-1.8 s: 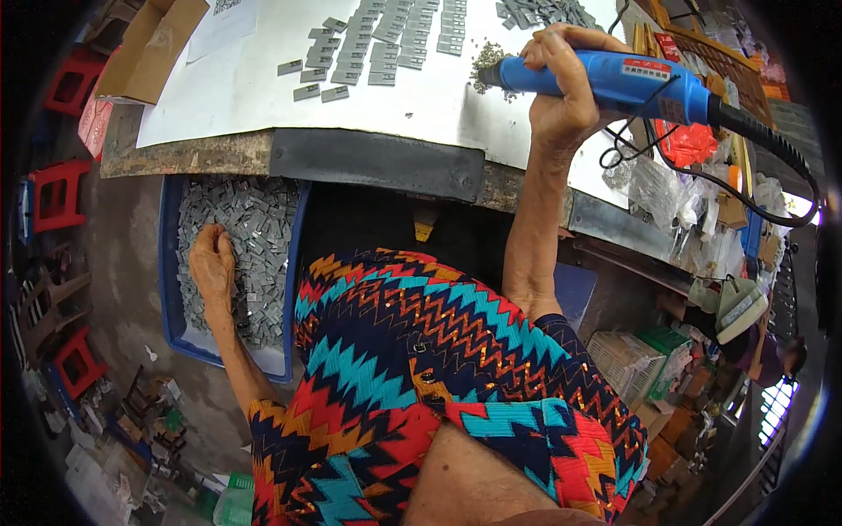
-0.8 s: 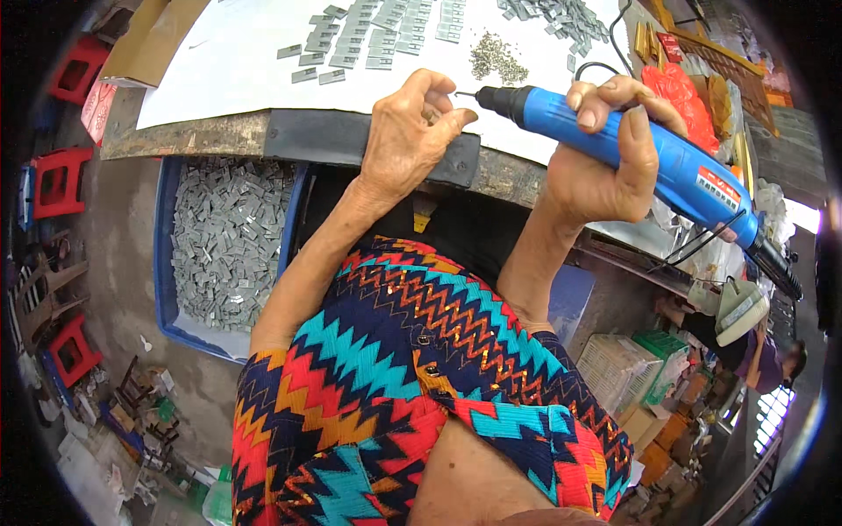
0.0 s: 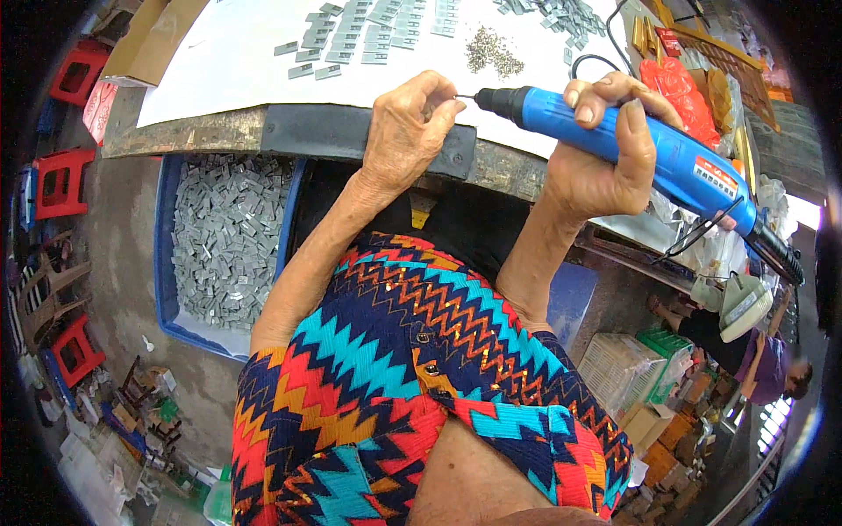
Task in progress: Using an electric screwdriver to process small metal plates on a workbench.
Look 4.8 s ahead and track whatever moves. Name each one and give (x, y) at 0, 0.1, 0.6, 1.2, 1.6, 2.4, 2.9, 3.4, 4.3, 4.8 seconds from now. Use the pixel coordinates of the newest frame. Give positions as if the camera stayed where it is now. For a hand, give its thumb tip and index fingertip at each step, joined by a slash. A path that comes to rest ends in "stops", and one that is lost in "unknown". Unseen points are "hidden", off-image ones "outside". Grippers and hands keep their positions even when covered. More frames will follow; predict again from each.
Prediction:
blue electric screwdriver: (631, 147) (629, 145) (629, 144) (628, 145) (624, 141) (628, 141) (642, 150) (642, 152) (645, 147) (620, 98)
small grey metal plate: (404, 43) (404, 43) (404, 43) (404, 43) (404, 43) (404, 43) hidden hidden (441, 73) (456, 96)
left hand: (462, 104)/(450, 99) (461, 105)/(452, 100) (459, 108)/(452, 101) (459, 112)/(454, 106) (458, 116)/(457, 107) (459, 116)/(457, 106) (417, 70)/(420, 58) (403, 45)/(412, 38) (431, 74)/(435, 66) (450, 99)/(456, 81)
right hand: (632, 113)/(653, 90) (629, 110)/(648, 89) (625, 109)/(643, 86) (628, 113)/(646, 84) (613, 102)/(631, 72) (611, 95)/(634, 76) (637, 113)/(653, 94) (632, 115)/(651, 99) (634, 109)/(648, 85) (583, 53)/(603, 40)

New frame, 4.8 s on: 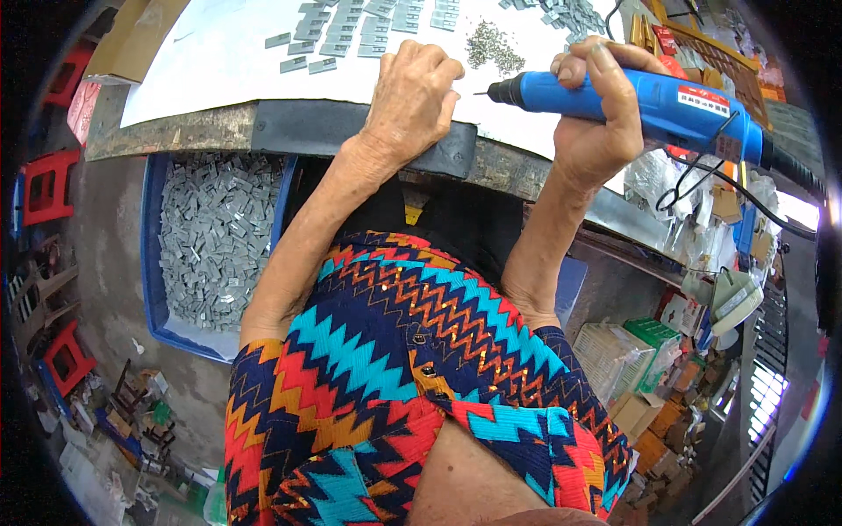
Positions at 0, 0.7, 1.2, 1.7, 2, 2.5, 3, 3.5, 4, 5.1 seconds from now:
blue electric screwdriver: (631, 105) (592, 32) (578, 27) (573, 24) (564, 18) (567, 22) (564, 21) (550, 14) (555, 32) (603, 133)
left hand: (449, 95)/(456, 77) (441, 82)/(443, 68) (438, 79)/(443, 70) (441, 77)/(446, 70) (438, 80)/(438, 70) (437, 85)/(435, 75) (439, 85)/(434, 76) stops
right hand: (598, 59)/(617, 45) outside outside (504, 3)/outside (483, 15)/(492, 4) (487, 1)/outside outside (489, 3)/outside (469, 22)/(507, 2) (508, 96)/(568, 59)

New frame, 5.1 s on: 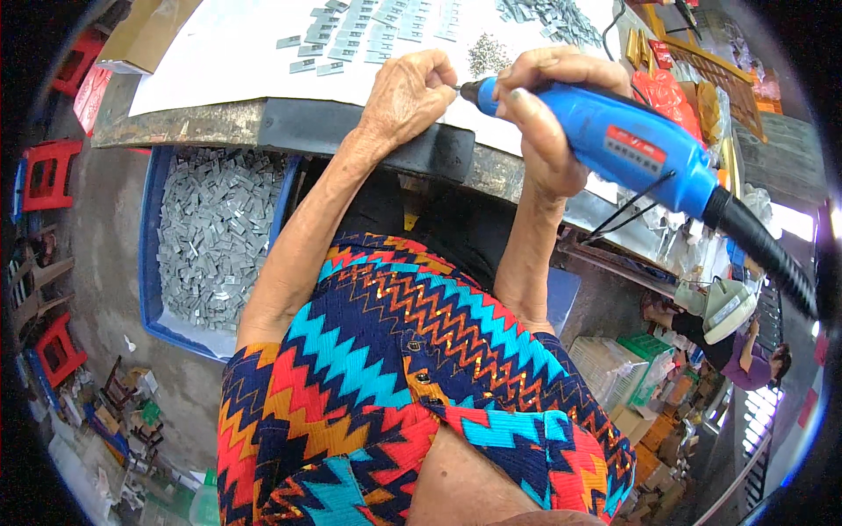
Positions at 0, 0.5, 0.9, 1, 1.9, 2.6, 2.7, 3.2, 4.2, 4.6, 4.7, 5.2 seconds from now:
blue electric screwdriver: (595, 134) (637, 161) (645, 160) (643, 155) (623, 115) (621, 141) (622, 141) (620, 141) (617, 145) (618, 141) (620, 138) (625, 143)
small grey metal plate: hidden (441, 85) (418, 99) (382, 116) hidden hidden hidden hidden hidden hidden hidden hidden
left hand: (443, 88)/(442, 82) (442, 84)/(451, 76) (408, 101)/(418, 87) (370, 119)/(378, 104) (189, 219)/(189, 213) (459, 116)/(462, 94) (460, 115)/(463, 97) (458, 115)/(453, 108) (458, 121)/(457, 112) (459, 119)/(459, 109) (458, 118)/(460, 104) (418, 91)/(422, 79)
right hand: (507, 100)/(563, 66) (608, 125)/(644, 103) (618, 121)/(635, 100) (613, 116)/(632, 97) (586, 74)/(610, 66) (646, 121)/(657, 99) (646, 121)/(656, 99) (643, 122)/(654, 100) (602, 103)/(620, 85) (598, 95)/(619, 72) (599, 90)/(626, 73) (617, 109)/(637, 82)

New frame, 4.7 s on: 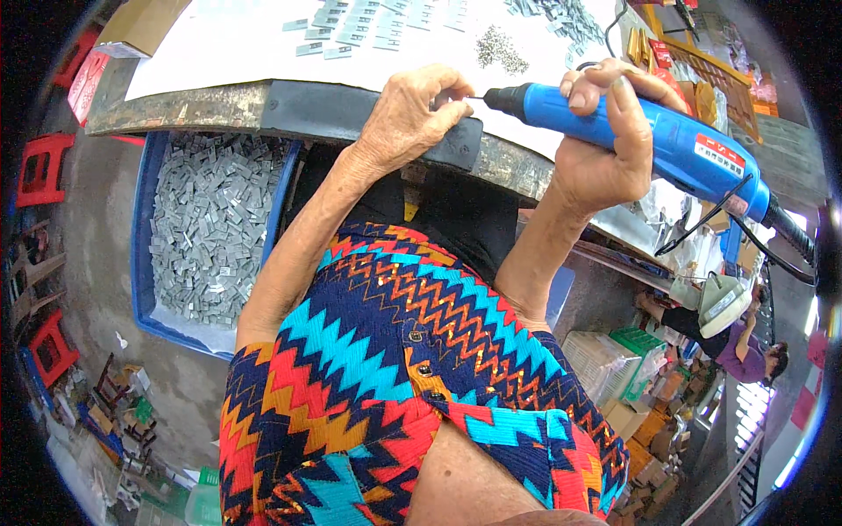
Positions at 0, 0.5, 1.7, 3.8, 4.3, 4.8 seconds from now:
blue electric screwdriver: (634, 131) (637, 137) (640, 141) (564, 9) (564, 13) (598, 81)
small grey metal plate: (418, 24) hidden (419, 64) (459, 80) (462, 84) hidden
left hand: (467, 107)/(469, 94) (428, 79)/(433, 67) (410, 64)/(416, 55) (450, 73)/(451, 72) (449, 76)/(449, 74) (454, 82)/(453, 71)
right hand: (616, 85)/(641, 71) (631, 104)/(650, 80) (627, 98)/(649, 88) outside (495, 5)/(512, 2) (525, 54)/(551, 27)

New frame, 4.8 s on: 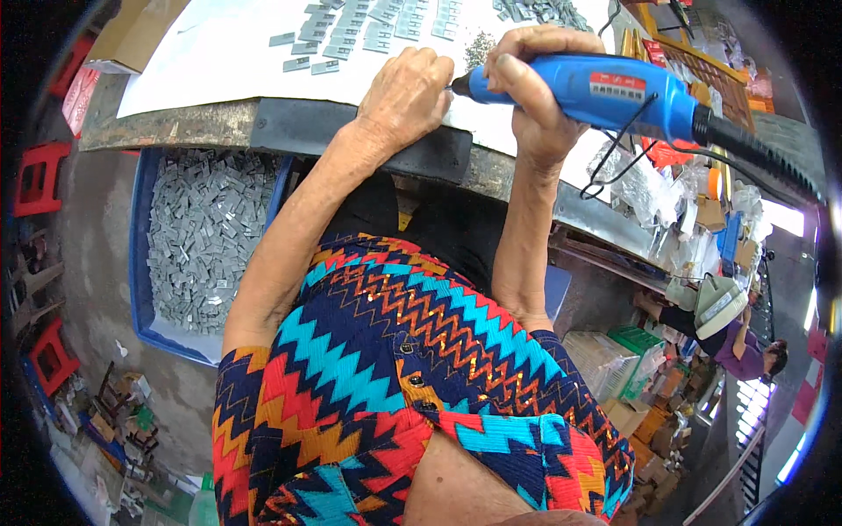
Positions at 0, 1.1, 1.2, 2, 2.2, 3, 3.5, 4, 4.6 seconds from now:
blue electric screwdriver: (585, 92) (612, 106) (615, 107) (613, 118) (616, 124) (616, 131) stops
left hand: (442, 92)/(440, 80) (249, 183)/(251, 170) (238, 189)/(240, 177) (401, 115)/(407, 97) (461, 93)/(461, 71) (459, 95)/(457, 83) (460, 93)/(459, 81) (460, 96)/(455, 85) (462, 100)/(465, 88)
right hand: (509, 66)/(536, 38) (573, 62)/(597, 54) (572, 61)/(598, 53) (611, 81)/(620, 72) (621, 93)/(630, 84) (622, 103)/(635, 93) (624, 106)/(637, 95) (623, 103)/(636, 95) (618, 98)/(627, 88)

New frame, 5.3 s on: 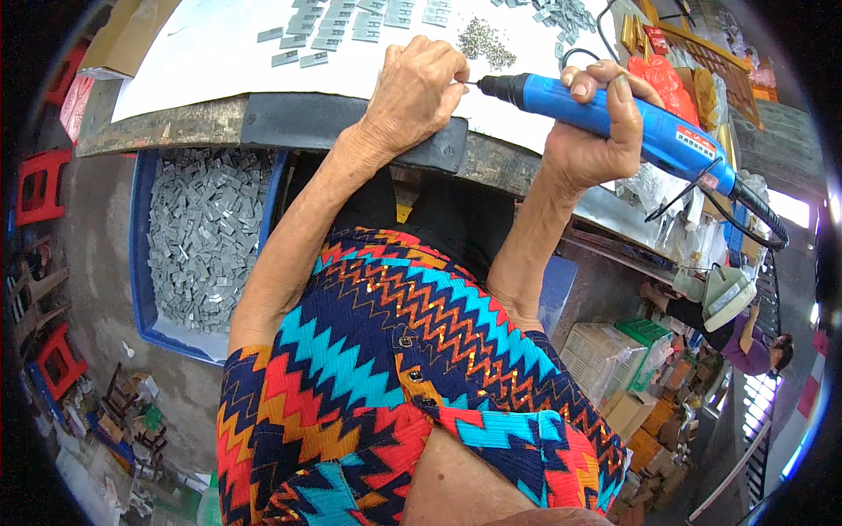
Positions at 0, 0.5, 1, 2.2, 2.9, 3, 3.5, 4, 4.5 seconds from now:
blue electric screwdriver: (618, 121) (622, 126) (625, 128) (627, 131) (624, 131) (624, 133) (625, 137) (617, 125) (621, 114)
small grey metal plate: hidden hidden hidden hidden hidden hidden (388, 45) (397, 50) (403, 56)
left hand: (459, 90)/(458, 78) (455, 89)/(454, 78) (461, 89)/(457, 77) (462, 92)/(460, 85) (360, 40)/(367, 28) (360, 41)/(367, 30) (377, 47)/(386, 34) (387, 53)/(400, 41) (389, 51)/(394, 44)
right hand: (619, 84)/(630, 76) (629, 94)/(643, 85) (631, 96)/(644, 86) (631, 95)/(639, 82) (627, 101)/(639, 81) (626, 102)/(640, 83) (626, 103)/(644, 88) (617, 89)/(629, 77) (618, 79)/(628, 61)

